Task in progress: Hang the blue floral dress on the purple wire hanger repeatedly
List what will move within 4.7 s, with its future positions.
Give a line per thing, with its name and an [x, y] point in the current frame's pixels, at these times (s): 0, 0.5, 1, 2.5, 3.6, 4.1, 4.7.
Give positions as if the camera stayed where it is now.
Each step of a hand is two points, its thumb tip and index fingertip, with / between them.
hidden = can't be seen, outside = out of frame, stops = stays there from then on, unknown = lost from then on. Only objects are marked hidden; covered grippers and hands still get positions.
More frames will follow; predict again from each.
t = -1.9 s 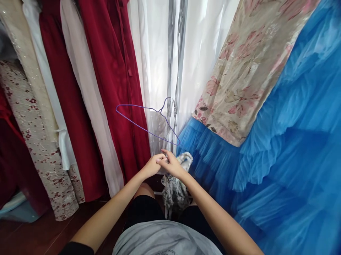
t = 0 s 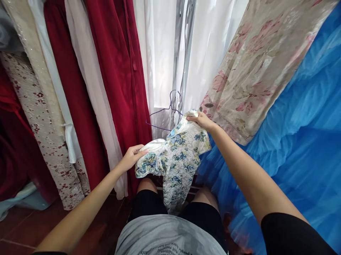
blue floral dress: [178, 159] [183, 152] [172, 153] [171, 161] [175, 161] [181, 157] [178, 155]
purple wire hanger: [169, 119] [173, 120] [175, 119] [191, 118] [187, 120] stops
left hand: [148, 151]/[148, 153] [143, 143]/[144, 144] [146, 117]/[147, 113] [153, 127]/[163, 132] [178, 184]/[177, 176] [177, 182]/[166, 170] [185, 188]/[186, 189]
right hand: [186, 119]/[186, 118] [195, 119]/[195, 117] [194, 122]/[194, 125] [208, 140]/[213, 127] [178, 171]/[182, 177] [184, 180]/[189, 186] [188, 134]/[189, 138]

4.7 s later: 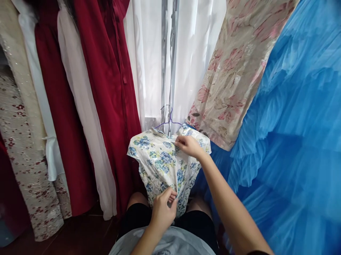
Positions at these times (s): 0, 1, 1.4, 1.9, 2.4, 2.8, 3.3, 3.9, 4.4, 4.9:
blue floral dress: [168, 164] [171, 165] [171, 162] [185, 167] [176, 192] [188, 187] [169, 171] [168, 167] [177, 166] [166, 170]
left hand: [176, 199]/[176, 199] [161, 121]/[163, 123] [138, 142]/[137, 143] [167, 149]/[166, 153] [180, 149]/[180, 151] [178, 188]/[178, 191] [141, 152]/[139, 151] [157, 133]/[157, 129] [146, 131]/[144, 133] [138, 140]/[138, 141]
right hand: [177, 143]/[178, 147] [176, 143]/[179, 147] [174, 151]/[177, 154] [199, 166]/[200, 169] [183, 154]/[171, 167] [194, 156]/[192, 159] [189, 146]/[186, 139] [195, 143]/[194, 135] unknown

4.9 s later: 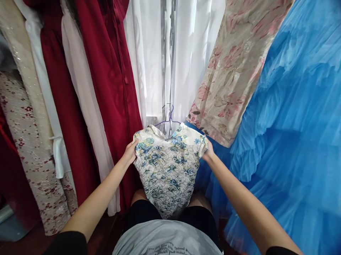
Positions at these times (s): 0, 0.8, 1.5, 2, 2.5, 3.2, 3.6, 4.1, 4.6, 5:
purple wire hanger: [170, 128] hidden hidden [162, 132] stops
right hand: [203, 131]/[195, 137] [197, 206]/[177, 178] [179, 171]/[180, 176] [172, 180]/[176, 180] [174, 174]/[176, 175] [176, 163]/[175, 161] [171, 161]/[173, 160] [170, 164]/[171, 160] [171, 161]/[173, 164] [170, 171]/[172, 176]

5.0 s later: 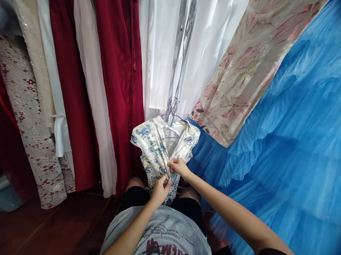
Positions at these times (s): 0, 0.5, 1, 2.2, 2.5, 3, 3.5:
blue floral dress: [164, 156] [164, 152] [168, 158] [175, 165] [170, 178] [183, 171] [173, 159]
left hand: [171, 182]/[169, 185] [170, 179]/[168, 184] [171, 121]/[173, 119] [162, 143]/[159, 145] [179, 143]/[177, 144] [170, 164]/[164, 167] [161, 142]/[156, 146]
right hand: [168, 164]/[170, 168] [173, 118]/[176, 120] [175, 121]/[176, 125] [176, 166]/[179, 167] [172, 159]/[173, 160] [201, 142]/[205, 146] [186, 126]/[186, 126]

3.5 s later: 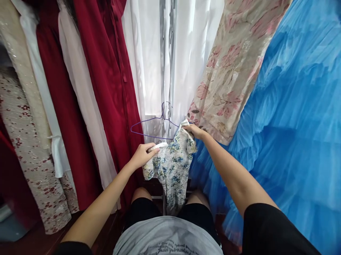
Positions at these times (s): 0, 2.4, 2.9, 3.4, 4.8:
blue floral dress: [174, 164] hidden hidden [169, 156] [166, 149]
purple wire hanger: [160, 128] hidden hidden [171, 125] [171, 125]

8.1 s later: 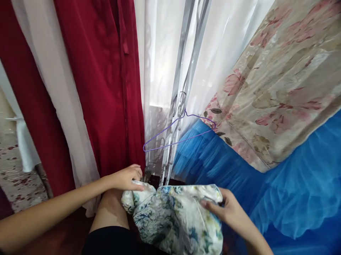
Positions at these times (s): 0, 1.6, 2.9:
blue floral dress: [176, 216] [159, 172] [172, 169]
purple wire hanger: [181, 129] [181, 137] [179, 128]
left hand: [145, 189]/[135, 187] [149, 123]/[154, 118] [134, 131]/[135, 132]
right hand: [201, 203]/[206, 204] [189, 163]/[191, 168] [225, 150]/[207, 150]

